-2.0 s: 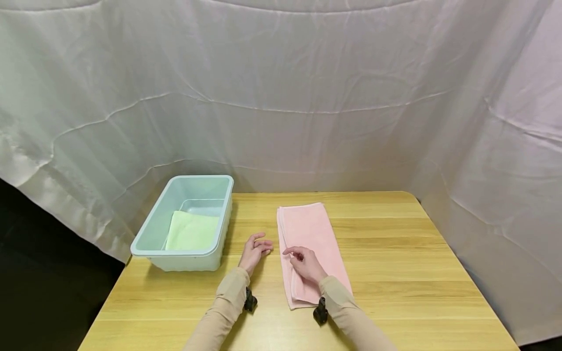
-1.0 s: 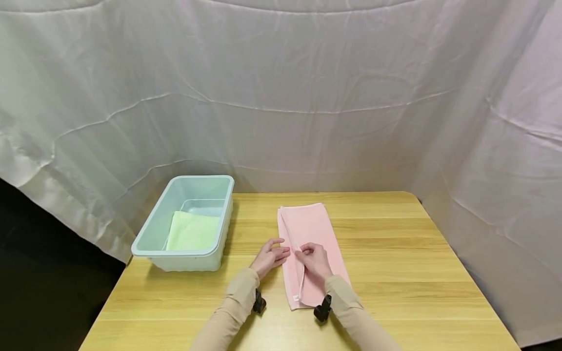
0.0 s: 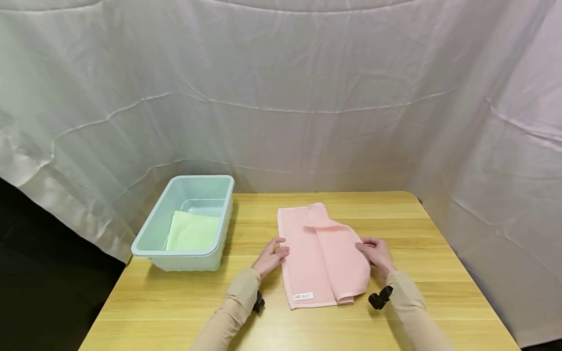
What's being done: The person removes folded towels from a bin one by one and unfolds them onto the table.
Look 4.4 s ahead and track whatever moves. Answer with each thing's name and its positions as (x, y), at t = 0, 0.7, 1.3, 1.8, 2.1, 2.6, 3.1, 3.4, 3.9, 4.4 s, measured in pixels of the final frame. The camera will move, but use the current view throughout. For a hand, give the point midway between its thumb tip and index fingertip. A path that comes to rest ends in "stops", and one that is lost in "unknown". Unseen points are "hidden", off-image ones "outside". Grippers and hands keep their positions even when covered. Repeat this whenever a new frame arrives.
pink towel: (321, 253) (327, 255) (324, 254) (323, 263) (322, 263) (324, 258) (325, 256) (326, 256) (331, 252) (346, 244)
left hand: (288, 246) (275, 243) (284, 245) (276, 246) (275, 247) (278, 248) (282, 249) (284, 257) (293, 264) (307, 260)
right hand: (358, 245) (386, 254) (364, 241) (371, 241) (369, 239) (364, 242) (353, 241) (356, 248) (366, 249) (379, 247)

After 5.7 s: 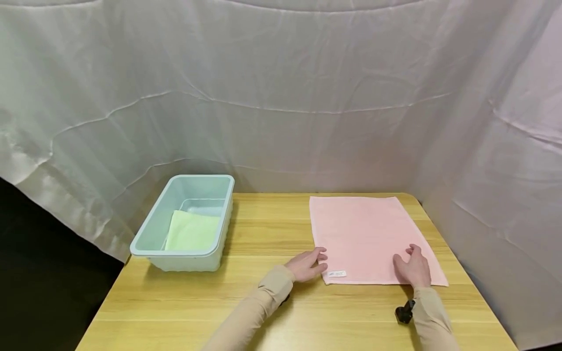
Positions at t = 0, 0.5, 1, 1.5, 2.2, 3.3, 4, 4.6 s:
pink towel: (369, 239) (379, 234) (385, 232) stops
left hand: (329, 258) (338, 250) (345, 250) (346, 250) (324, 244) (278, 237) (212, 221) (159, 220)
right hand: (405, 250) (422, 244) (430, 243) (427, 242) (410, 241) (383, 232) (381, 230) (375, 232)

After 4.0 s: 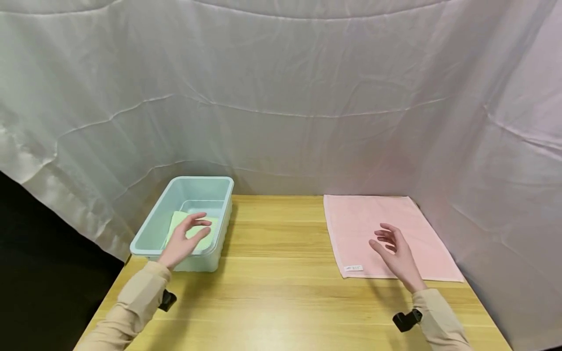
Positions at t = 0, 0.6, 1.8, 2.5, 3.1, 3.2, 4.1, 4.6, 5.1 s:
light blue plastic bin: (187, 223) (187, 223) (212, 226) (242, 233) (257, 238) (260, 239) (280, 245) stops
light green towel: (191, 233) (191, 233) (216, 238) (243, 245) (258, 250) (260, 251) (276, 259) stops
left hand: (210, 221) (159, 220) (175, 234) (206, 243) (222, 249) (224, 250) (243, 257) stops
right hand: (377, 232) (371, 234) (360, 235) (346, 234) (325, 230) (322, 229) (287, 222) (270, 225) (263, 233)

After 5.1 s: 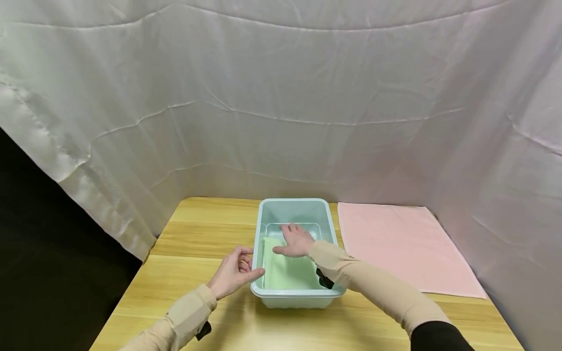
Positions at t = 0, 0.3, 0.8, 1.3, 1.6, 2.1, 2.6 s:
light green towel: (293, 266) (293, 266) (293, 266) (294, 266) (295, 266) (294, 264) (294, 255)

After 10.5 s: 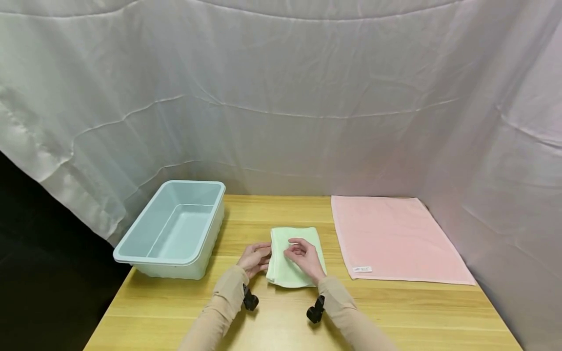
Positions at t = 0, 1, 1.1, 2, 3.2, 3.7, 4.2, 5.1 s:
light green towel: (295, 256) (295, 257) (294, 258) (291, 259) (279, 256) stops
left hand: (275, 247) (275, 247) (274, 246) (272, 246) (245, 242) (235, 239) (234, 237) (259, 256)
right hand: (288, 247) (287, 248) (286, 248) (283, 252) (302, 234) (329, 241) (337, 250) (305, 259)

